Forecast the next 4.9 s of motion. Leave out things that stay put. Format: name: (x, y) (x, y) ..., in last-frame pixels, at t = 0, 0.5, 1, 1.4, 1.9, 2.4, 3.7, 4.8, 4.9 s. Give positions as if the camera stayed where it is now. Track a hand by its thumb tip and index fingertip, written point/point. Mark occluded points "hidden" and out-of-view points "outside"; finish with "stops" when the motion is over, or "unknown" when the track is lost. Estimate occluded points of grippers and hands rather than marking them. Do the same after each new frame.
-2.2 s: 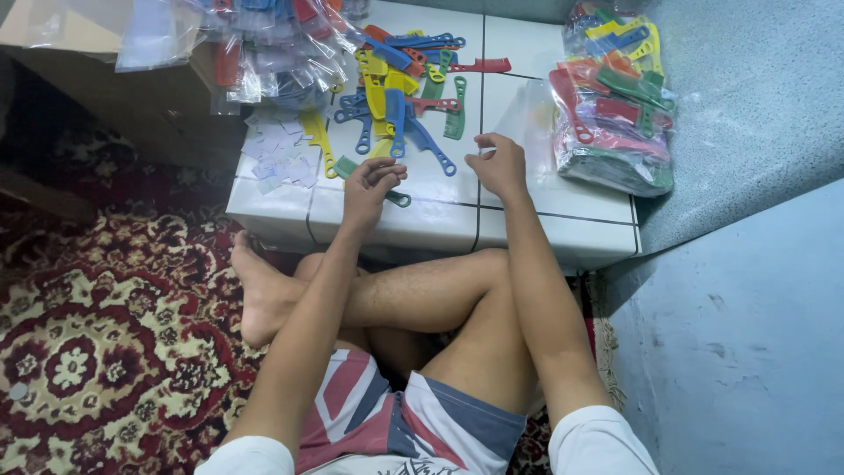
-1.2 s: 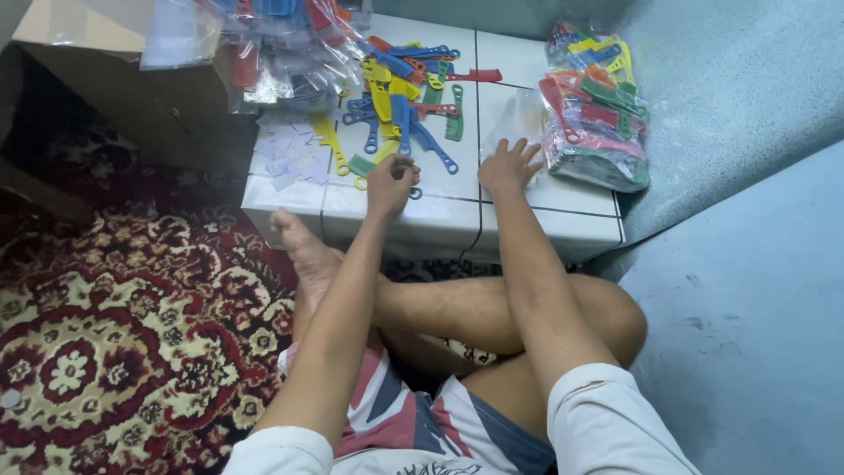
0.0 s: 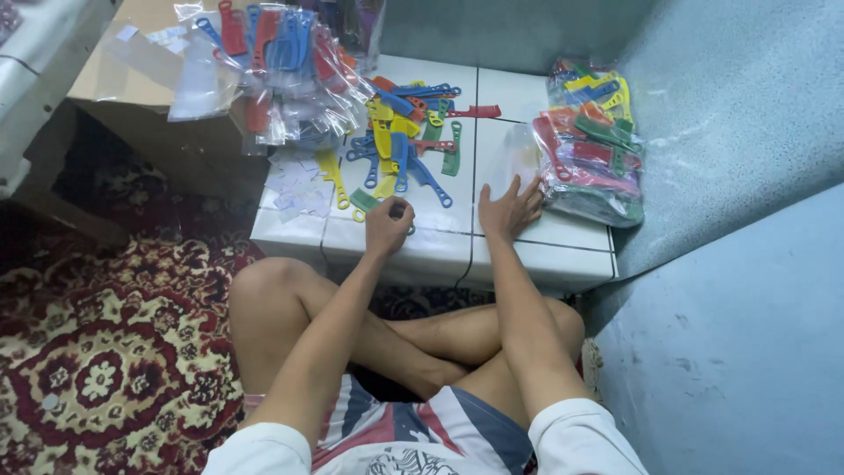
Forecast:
clear plastic sleeve: (512, 158) (516, 158) (511, 157) (509, 159) (412, 198) (420, 201) (430, 208) (393, 183) (395, 189)
left hand: (412, 209)/(409, 207) (406, 207)/(407, 208) (404, 204)/(407, 205) (404, 201)/(407, 202) (399, 196)/(392, 178) (396, 203)/(390, 189) (406, 212)/(405, 187) (406, 207)/(403, 191) (399, 208)/(399, 200)
right hand: (487, 189)/(516, 178) (499, 196)/(521, 180) (503, 190)/(507, 185) (503, 195)/(506, 190) (417, 208)/(406, 195) (454, 204)/(442, 193) (460, 213)/(464, 199) (400, 179)/(406, 157) (406, 187)/(413, 167)

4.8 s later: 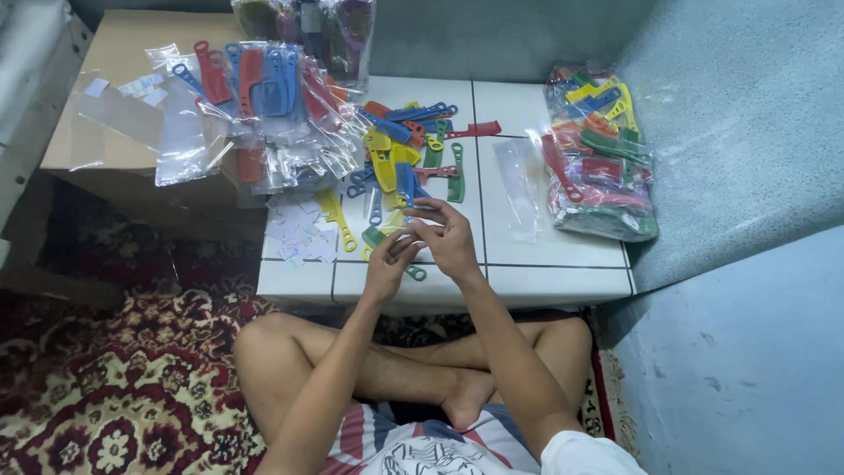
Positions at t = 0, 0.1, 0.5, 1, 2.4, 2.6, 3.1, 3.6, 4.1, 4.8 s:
red plastic comb: (435, 172) (435, 172) (435, 172) (435, 182) (462, 239) (463, 240) (457, 242) (462, 236) (458, 238) (458, 246)
right hand: (411, 223)/(414, 199) (417, 229)/(423, 207) (419, 226)/(431, 203) (446, 190)/(444, 176) (447, 241)/(457, 225) (446, 241)/(452, 230) (437, 246)/(436, 235) (444, 238)/(441, 228) (442, 244)/(445, 232) (460, 247)/(456, 239)

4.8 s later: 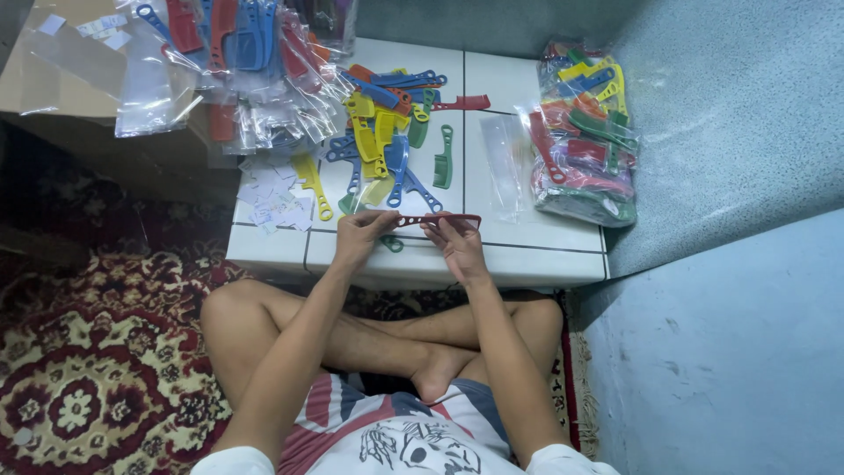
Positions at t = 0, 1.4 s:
red plastic comb: (438, 219) (419, 216)
left hand: (396, 211)/(394, 211) (431, 225)/(427, 227)

